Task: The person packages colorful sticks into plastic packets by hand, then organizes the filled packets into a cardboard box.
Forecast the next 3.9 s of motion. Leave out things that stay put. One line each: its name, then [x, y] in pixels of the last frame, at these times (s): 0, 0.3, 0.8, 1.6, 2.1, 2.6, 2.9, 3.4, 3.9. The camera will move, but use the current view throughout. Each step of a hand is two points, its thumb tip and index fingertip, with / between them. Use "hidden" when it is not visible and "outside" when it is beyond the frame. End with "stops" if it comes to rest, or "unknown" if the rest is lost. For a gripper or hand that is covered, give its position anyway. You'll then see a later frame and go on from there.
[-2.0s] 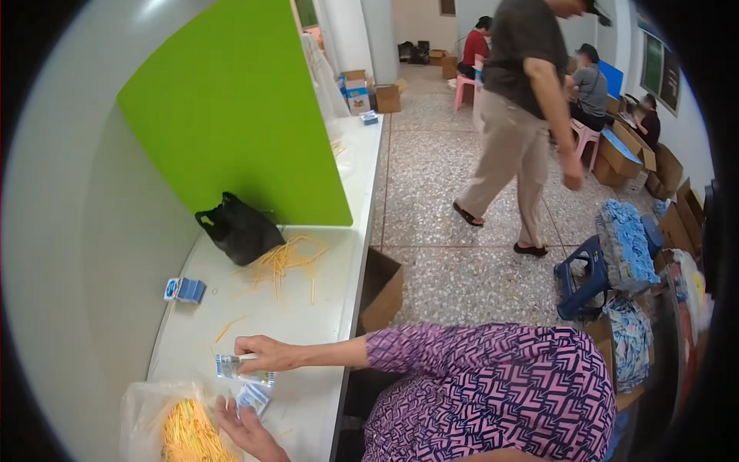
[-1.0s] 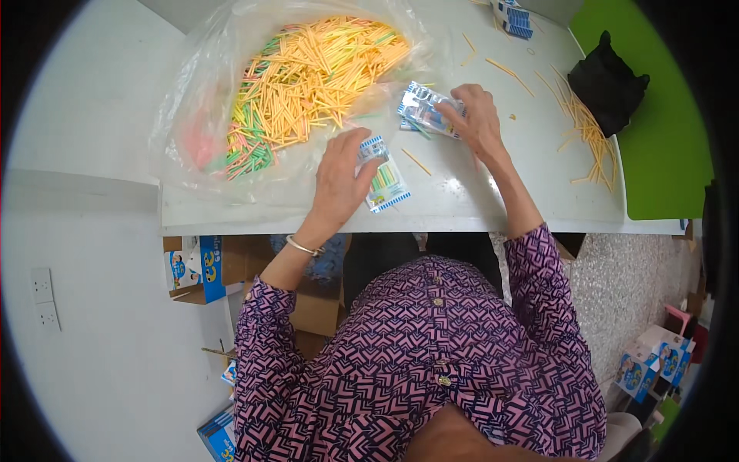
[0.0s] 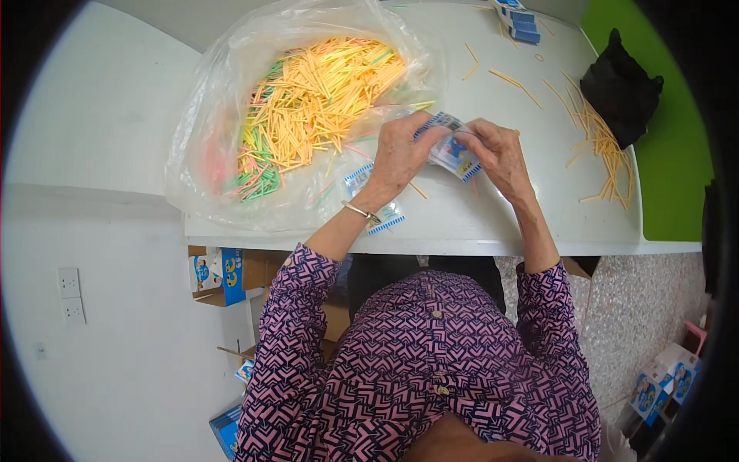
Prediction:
blue-edged plastic packet: hidden [447, 131] [434, 156] [416, 150] [419, 143] [402, 125] [399, 131] [405, 144] [409, 145]
blue-edged plastic packet: [451, 148] [438, 171] [440, 185] stops
bunch of yellow sticks: hidden hidden hidden hidden [316, 53] [313, 67] [327, 73] [369, 88] [374, 97]
left hand: [442, 135]/[437, 130] [429, 153]/[418, 133] [419, 135]/[419, 128] [335, 79]/[332, 71] [324, 67]/[316, 65] [326, 67]/[328, 69] [337, 58]/[356, 68] [385, 84]/[403, 100] [387, 94]/[411, 102]
right hand: [464, 137]/[466, 135] [472, 130]/[471, 124] [442, 148]/[442, 147] [428, 148]/[440, 158] [430, 140]/[438, 156] [412, 121]/[415, 138] [410, 124]/[411, 141] [413, 138]/[411, 153] [416, 137]/[407, 147]

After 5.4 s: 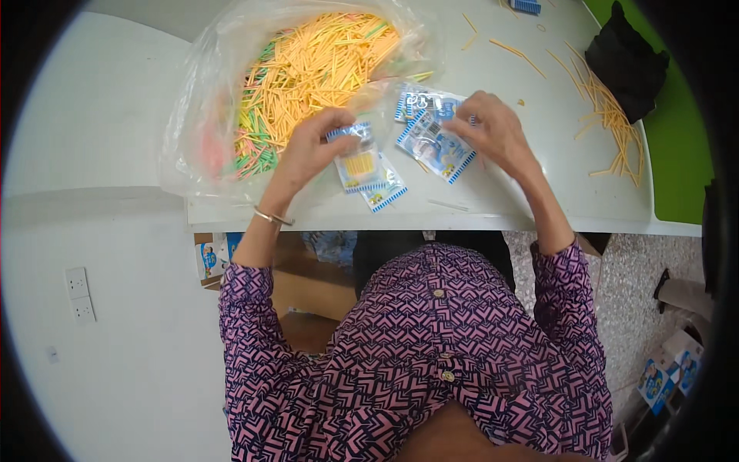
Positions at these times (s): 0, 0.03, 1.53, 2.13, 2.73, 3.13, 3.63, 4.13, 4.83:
blue-edged plastic packet: [436, 144] [439, 145] [431, 125] [427, 123] [417, 53] [405, 47] [392, 44] [398, 82] [412, 100]
bunch of yellow sticks: hidden hidden hidden hidden [320, 38] [374, 69] [383, 77] [319, 28] [373, 55]
left hand: [361, 133]/[360, 115] [359, 142]/[357, 124] [376, 66]/[372, 65] [335, 52]/[333, 47] [324, 27]/[336, 33] [356, 42]/[371, 47] [368, 45]/[384, 49] [317, 11]/[336, 20] [388, 48]/[413, 57]
right hand: [444, 129]/[455, 121] [449, 136]/[464, 128] [444, 122]/[445, 127] [440, 122]/[442, 131] [416, 56]/[405, 57] [399, 52]/[390, 48] [397, 42]/[391, 38] [410, 77]/[410, 86] [416, 97]/[410, 103]

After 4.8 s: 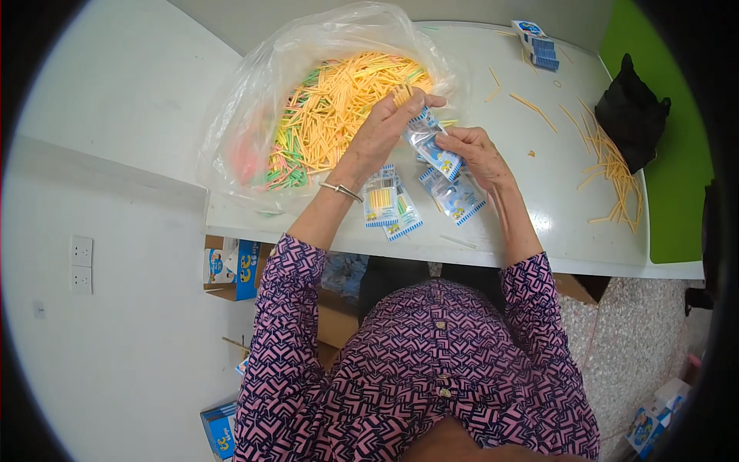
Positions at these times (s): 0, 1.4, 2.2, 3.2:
bunch of yellow sticks: [405, 98] [441, 138] [435, 143] [427, 149]
left hand: [419, 94]/[438, 104] [389, 90]/[386, 88] [430, 110]/[435, 96] [434, 134]/[432, 110]
right hand: [437, 140]/[431, 145] [451, 131]/[448, 139] [443, 131]/[432, 133] [430, 155]/[426, 154]

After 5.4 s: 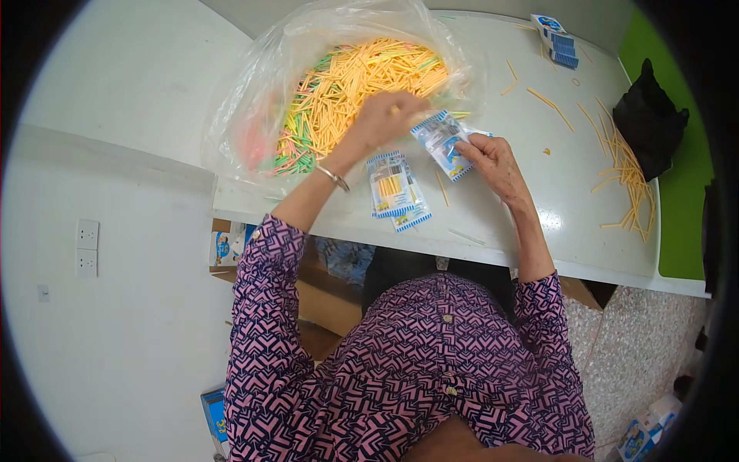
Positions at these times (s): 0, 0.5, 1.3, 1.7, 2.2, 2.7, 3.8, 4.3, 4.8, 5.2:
blue-edged plastic packet: [445, 146] [449, 130] [455, 104] [455, 84] [447, 113] [444, 142] [445, 148] [437, 135] [466, 124] [460, 127]
bunch of yellow sticks: hidden hidden [381, 74] [425, 106] [377, 57] [404, 90] [414, 102] [441, 141] [468, 129] [463, 131]
left hand: [421, 113]/[419, 112] [393, 101]/[385, 93] [383, 61]/[394, 70] [433, 86]/[439, 81] [372, 38]/[387, 46] [400, 61]/[421, 79] [426, 100]/[443, 106] [436, 131]/[435, 112] [393, 115]/[392, 110] [391, 110]/[387, 109]

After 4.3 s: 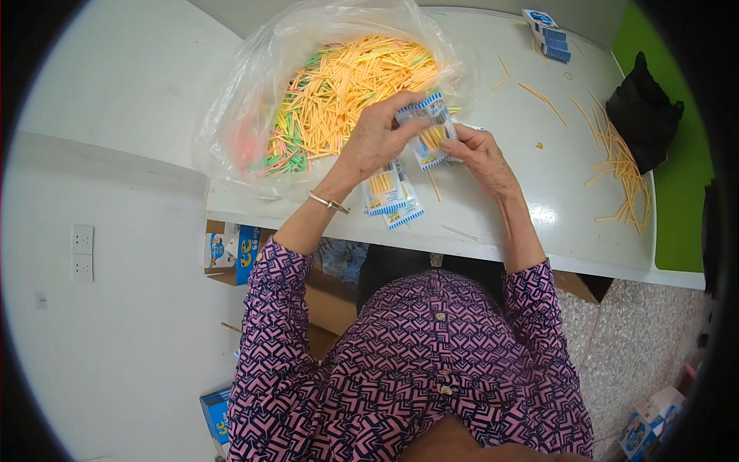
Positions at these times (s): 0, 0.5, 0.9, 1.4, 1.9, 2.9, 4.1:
blue-edged plastic packet: [428, 131] [457, 119] [453, 122] [444, 129] [434, 141] [444, 140] [383, 176]
blue-edged plastic packet: [469, 132] [469, 132] hidden hidden hidden hidden [446, 136]
bunch of yellow sticks: [432, 136] [459, 124] [455, 127] [445, 135] [436, 147] [441, 147] hidden
small pinch of yellow sticks: hidden hidden hidden [407, 77] [419, 112] hidden hidden
left hand: [427, 127]/[426, 107] [384, 111]/[383, 106] [383, 107]/[378, 106] [392, 81]/[376, 84] [406, 111]/[407, 105] [442, 128]/[445, 103] [432, 138]/[429, 115]
right hand: [442, 143]/[429, 136] [459, 127]/[450, 132] [455, 129]/[447, 133] [447, 136]/[440, 141] [437, 150]/[435, 152] [439, 142]/[433, 143] [457, 140]/[462, 127]

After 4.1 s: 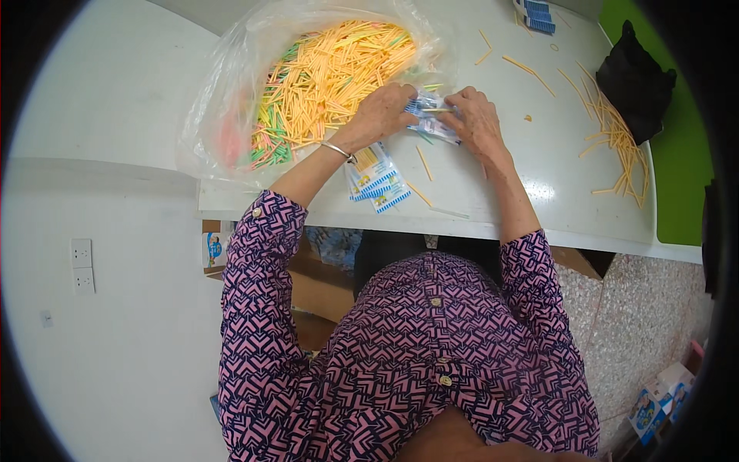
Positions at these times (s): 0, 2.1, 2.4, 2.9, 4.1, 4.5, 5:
blue-edged plastic packet: [432, 115] [413, 122] [412, 122] [413, 120] [389, 51] [410, 89] [417, 105]
bunch of yellow sticks: hidden hidden hidden hidden hidden [334, 38] [384, 63]
left hand: [416, 118]/[411, 95] [395, 55]/[390, 56] [407, 56]/[400, 51] [394, 51]/[387, 45] [371, 52]/[382, 50] [321, 21]/[341, 22] [382, 38]/[408, 51]
right hand: [442, 118]/[447, 105] [427, 113]/[436, 124] [426, 118]/[439, 127] [427, 110]/[439, 119] [401, 50]/[392, 50] [417, 87]/[414, 100] [426, 102]/[417, 110]

